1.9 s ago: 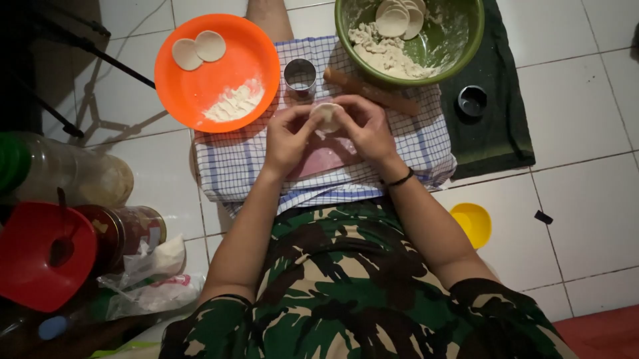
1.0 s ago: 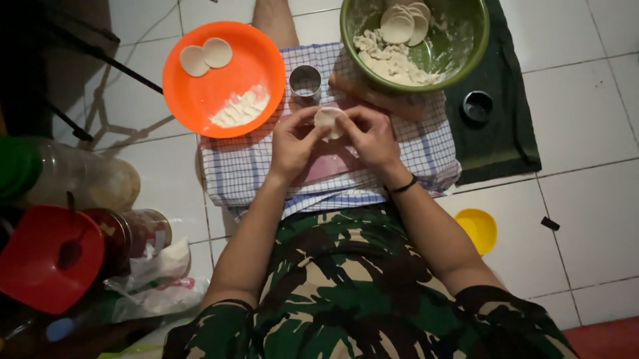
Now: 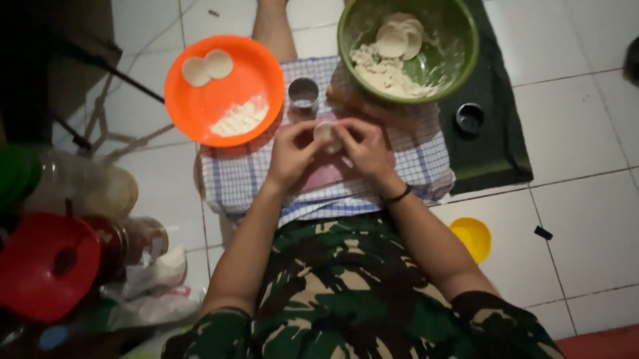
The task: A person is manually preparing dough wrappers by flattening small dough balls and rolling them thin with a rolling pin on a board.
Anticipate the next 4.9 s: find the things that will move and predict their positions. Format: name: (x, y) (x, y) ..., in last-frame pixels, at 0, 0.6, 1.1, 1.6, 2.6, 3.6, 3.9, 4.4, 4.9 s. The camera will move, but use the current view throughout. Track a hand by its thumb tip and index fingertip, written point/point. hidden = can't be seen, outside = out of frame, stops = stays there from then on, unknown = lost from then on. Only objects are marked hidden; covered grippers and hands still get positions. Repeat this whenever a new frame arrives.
round white dough wrapper: (329, 137) (215, 119) (206, 124) (212, 125) (249, 125) (262, 126) (254, 123) (220, 116) (217, 118)
left hand: (332, 136)/(325, 123) (207, 116)/(202, 113) (198, 119)/(195, 117) (205, 118)/(201, 117) (244, 121)/(241, 116) (259, 124)/(255, 116) (249, 121)/(245, 114) (215, 112)/(213, 109) (211, 115)/(211, 111)
right hand: (334, 128)/(331, 128) (253, 142)/(248, 130) (248, 149)/(243, 134) (260, 147)/(246, 134) (331, 140)/(328, 135) (329, 140)/(322, 135) (332, 141)/(325, 135) (273, 158)/(260, 135) (249, 158)/(240, 145)

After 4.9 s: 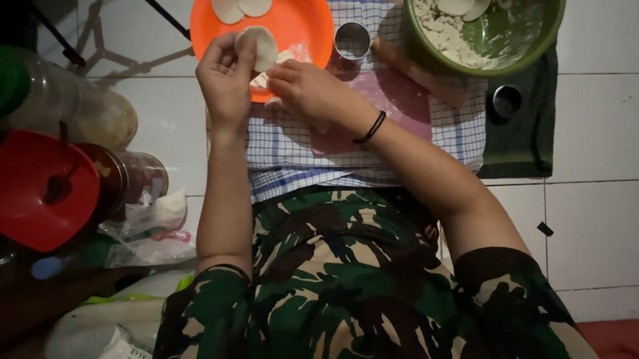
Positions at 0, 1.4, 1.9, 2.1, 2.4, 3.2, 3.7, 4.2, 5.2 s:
round white dough wrapper: (257, 49) (294, 54) (299, 58) (303, 63) (300, 59) (252, 45) (262, 43) (287, 50) (285, 47)
left hand: (251, 43)/(250, 39) (291, 49)/(286, 41) (295, 53)/(293, 46) (299, 57)/(294, 49) (296, 55)/(292, 46) (248, 38)/(245, 31) (258, 37)/(255, 30) (283, 43)/(279, 38) (282, 41)/(278, 36)
right hand: (281, 103)/(273, 87) (374, 110)/(369, 99) (363, 137)/(361, 100) (340, 153)/(338, 109) (366, 140)/(365, 102) (290, 99)/(291, 86) (359, 141)/(351, 108) (337, 155)/(334, 108) (353, 131)/(371, 88)

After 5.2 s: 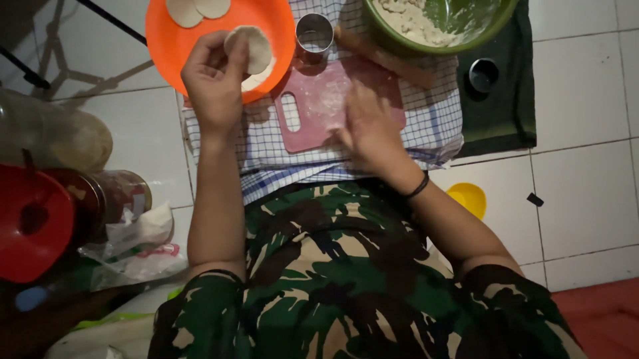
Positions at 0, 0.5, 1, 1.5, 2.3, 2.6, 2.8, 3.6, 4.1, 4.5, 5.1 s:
round white dough wrapper: (249, 50) (213, 46) (203, 49) (284, 57) (353, 72) (360, 76) (354, 78) (347, 80) (348, 81) (350, 86) (347, 89)
left hand: (244, 44)/(240, 39) (208, 44)/(201, 34) (196, 45)/(192, 40) (264, 47)/(261, 38) (329, 58)/(346, 56) (355, 87)/(349, 64) (354, 76)/(350, 73) (341, 77)/(335, 69) (356, 88)/(344, 60) (350, 81)/(345, 63) (349, 80)/(346, 70)
right hand: (331, 127)/(345, 82) (270, 130)/(266, 81) (242, 114)/(235, 75) (372, 48)/(325, 47) (349, 89)/(346, 65) (365, 73)/(365, 67) (357, 74)/(356, 66) (359, 73)/(359, 60) (355, 72)/(357, 65) (353, 75)/(354, 67) (350, 75)/(351, 72)

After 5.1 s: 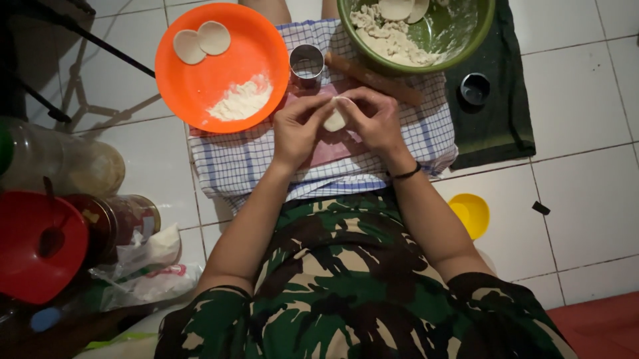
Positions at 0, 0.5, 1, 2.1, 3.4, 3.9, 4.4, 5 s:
left hand: (336, 105)/(333, 96) (334, 105)/(325, 86) (333, 107)/(333, 98) (344, 117)/(332, 83) (347, 122)/(335, 88) (339, 123)/(331, 84) (338, 122)/(335, 86) (339, 115)/(330, 89)

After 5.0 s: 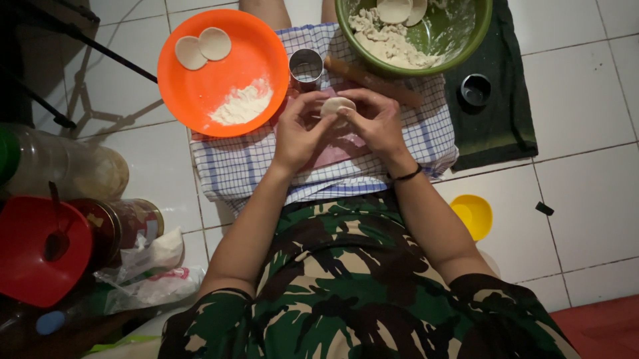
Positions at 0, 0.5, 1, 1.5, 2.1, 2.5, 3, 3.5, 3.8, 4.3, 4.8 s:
left hand: (338, 118)/(328, 92) (327, 109)/(318, 91) (334, 114)/(328, 100) (332, 110)/(329, 103) (330, 108)/(326, 102) (337, 111)/(331, 99) (339, 115)/(335, 103) (329, 109)/(325, 98) (337, 111)/(330, 98) (334, 109)/(329, 102) (345, 117)/(340, 108)
right hand: (334, 112)/(337, 98) (342, 103)/(341, 100) (340, 103)/(345, 89) (336, 106)/(340, 94) (342, 100)/(345, 88) (346, 101)/(349, 94) (342, 105)/(345, 98) (341, 109)/(341, 104) (344, 103)/(344, 101) stops

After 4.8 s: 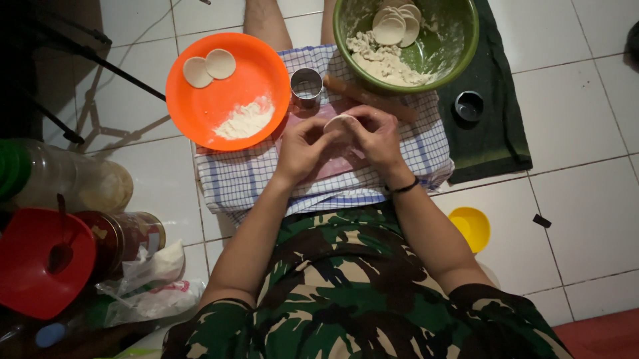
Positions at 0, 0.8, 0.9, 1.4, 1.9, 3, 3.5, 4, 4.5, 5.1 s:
left hand: (343, 131)/(338, 122) (323, 116)/(325, 117) (327, 119)/(328, 119) (329, 123)/(324, 117) (330, 123)/(328, 120) (331, 126)/(327, 121) (327, 122)/(326, 121) (334, 128)/(331, 122) (327, 120)/(327, 121) (332, 127)/(329, 123)

